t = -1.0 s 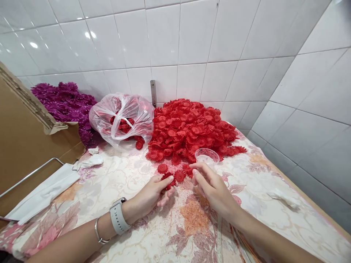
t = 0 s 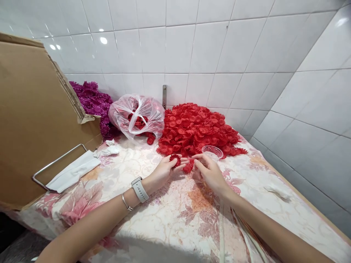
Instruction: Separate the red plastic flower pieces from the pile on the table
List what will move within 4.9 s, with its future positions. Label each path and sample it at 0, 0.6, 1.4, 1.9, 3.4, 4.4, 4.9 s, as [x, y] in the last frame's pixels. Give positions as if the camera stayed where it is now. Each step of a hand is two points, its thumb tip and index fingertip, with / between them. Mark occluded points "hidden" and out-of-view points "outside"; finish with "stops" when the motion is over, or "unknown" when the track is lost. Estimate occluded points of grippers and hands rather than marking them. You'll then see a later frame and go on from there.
stack of red plastic flower pieces: [175, 161] [176, 165] [175, 163] [176, 165] [188, 170] [180, 168] [184, 169]
red plastic flower piece: [188, 167] [190, 184] stops
left hand: [182, 158]/[185, 159] [187, 161]/[186, 167] [181, 162]/[182, 165] [185, 162]/[184, 168] [196, 169]/[194, 173] [190, 167]/[182, 179] [193, 167]/[192, 176]
right hand: [194, 159]/[191, 159] [192, 168]/[186, 166] [190, 174]/[181, 170] [188, 172]/[182, 172] [194, 165]/[195, 172] [196, 162]/[201, 169] [194, 164]/[195, 170]

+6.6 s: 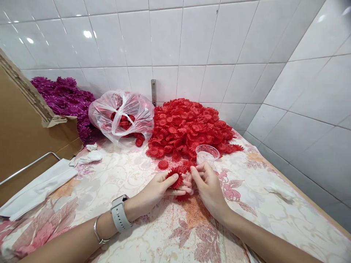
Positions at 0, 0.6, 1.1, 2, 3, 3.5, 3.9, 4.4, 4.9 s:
left hand: [185, 175]/[190, 180] [183, 177]/[178, 200] [184, 176]/[188, 186] [183, 175]/[182, 189] [181, 178]/[177, 193] [182, 175]/[177, 180] [182, 179]/[179, 191] [184, 175]/[185, 183] [186, 176]/[187, 183]
right hand: [189, 165]/[194, 172] [188, 169]/[194, 174] [190, 166]/[194, 172] [180, 179]/[183, 185] [178, 182]/[182, 186] [190, 165]/[199, 176] [178, 180]/[185, 184] [183, 172]/[187, 179] [182, 175]/[185, 174]

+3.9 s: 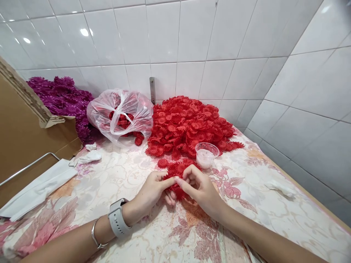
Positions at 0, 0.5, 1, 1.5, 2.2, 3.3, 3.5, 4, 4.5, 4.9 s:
stack of red plastic flower pieces: [174, 181] [177, 178] [178, 179] [174, 178] [177, 173] [186, 169] [187, 172] [175, 176] [176, 180] [179, 179]
left hand: [181, 178]/[179, 190] [183, 174]/[184, 182] [185, 175]/[186, 182] [182, 173]/[180, 181] [179, 172]/[177, 169] [165, 159]/[165, 154] [162, 160]/[161, 147] [179, 173]/[180, 175] [182, 176]/[175, 186] [185, 178]/[182, 182]
right hand: [177, 178]/[184, 182] [182, 171]/[186, 177] [181, 173]/[184, 172] [192, 164]/[195, 168] [181, 175]/[180, 163] [192, 163]/[190, 159] [189, 170]/[186, 162] [189, 171]/[191, 157] [179, 182]/[181, 182] [188, 172]/[187, 176]

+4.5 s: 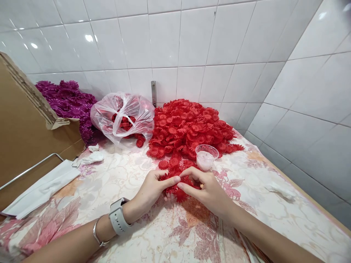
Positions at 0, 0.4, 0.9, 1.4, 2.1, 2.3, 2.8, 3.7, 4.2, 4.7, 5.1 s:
stack of red plastic flower pieces: [177, 181] [180, 180] [173, 176] [169, 172] [181, 177] [176, 179] [171, 179] [177, 178] [190, 174] [186, 184] [189, 175]
red plastic flower piece: hidden hidden [188, 171] [181, 184] hidden hidden hidden hidden hidden hidden hidden
red plastic flower piece: hidden hidden hidden hidden hidden [191, 171] [188, 197] stops
left hand: [182, 177]/[175, 187] [186, 179]/[182, 183] [179, 175]/[183, 180] [175, 168]/[175, 184] [186, 181]/[185, 193] [184, 179]/[188, 184] [179, 175]/[174, 191] [183, 180]/[185, 186] [175, 169]/[172, 172] [187, 185]/[183, 186] [167, 164]/[162, 164]
right hand: [179, 183]/[181, 183] [188, 173]/[188, 178] [193, 172]/[193, 176] [189, 172]/[188, 167] [188, 175]/[189, 178] [194, 169]/[197, 172] [191, 171]/[192, 177] [191, 172]/[191, 172] [189, 170]/[185, 164] [180, 180]/[186, 185] [186, 170]/[182, 170]

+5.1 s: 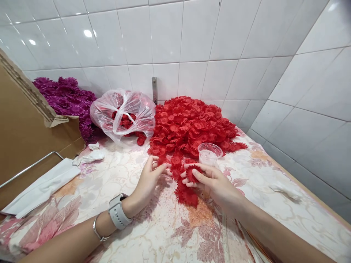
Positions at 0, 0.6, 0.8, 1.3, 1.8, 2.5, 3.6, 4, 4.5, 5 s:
stack of red plastic flower pieces: [192, 174] [190, 181] [193, 174] [189, 181] [188, 175] [188, 175] [190, 181] stops
left hand: [169, 163]/[164, 163] [184, 178]/[182, 184] [169, 162]/[166, 163] [185, 182]/[185, 180] [178, 170]/[175, 174] [170, 163]/[165, 163] [180, 173]/[181, 173] [187, 186]/[185, 175] [181, 175]/[178, 169] [187, 186]/[185, 174]
right hand: [189, 169]/[184, 169] [183, 179]/[186, 175] [191, 169]/[186, 165] [184, 179]/[188, 179] [187, 172]/[187, 169] [188, 171]/[187, 167] [184, 178]/[182, 179] [180, 185]/[190, 191] [184, 178]/[187, 183] [183, 177]/[190, 186]

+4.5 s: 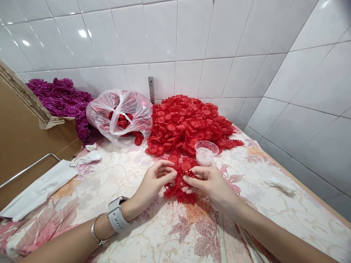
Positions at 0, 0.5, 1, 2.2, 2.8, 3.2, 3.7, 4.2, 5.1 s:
stack of red plastic flower pieces: [188, 180] [186, 180] [200, 170] [186, 182] [183, 179] [180, 180] [181, 178] [180, 180] [185, 175]
left hand: [178, 173]/[175, 168] [183, 183]/[181, 172] [164, 167]/[164, 163] [184, 182]/[182, 181] [180, 176]/[179, 180] [177, 178]/[179, 181] [178, 177]/[178, 182] [176, 177]/[178, 183] [164, 163]/[167, 162]
right hand: [181, 176]/[184, 181] [179, 175]/[186, 184] [195, 161]/[192, 172] [180, 177]/[194, 184] [181, 175]/[183, 182] [178, 181]/[176, 184] [178, 178]/[180, 179] [179, 178]/[178, 177] [184, 170]/[182, 169]

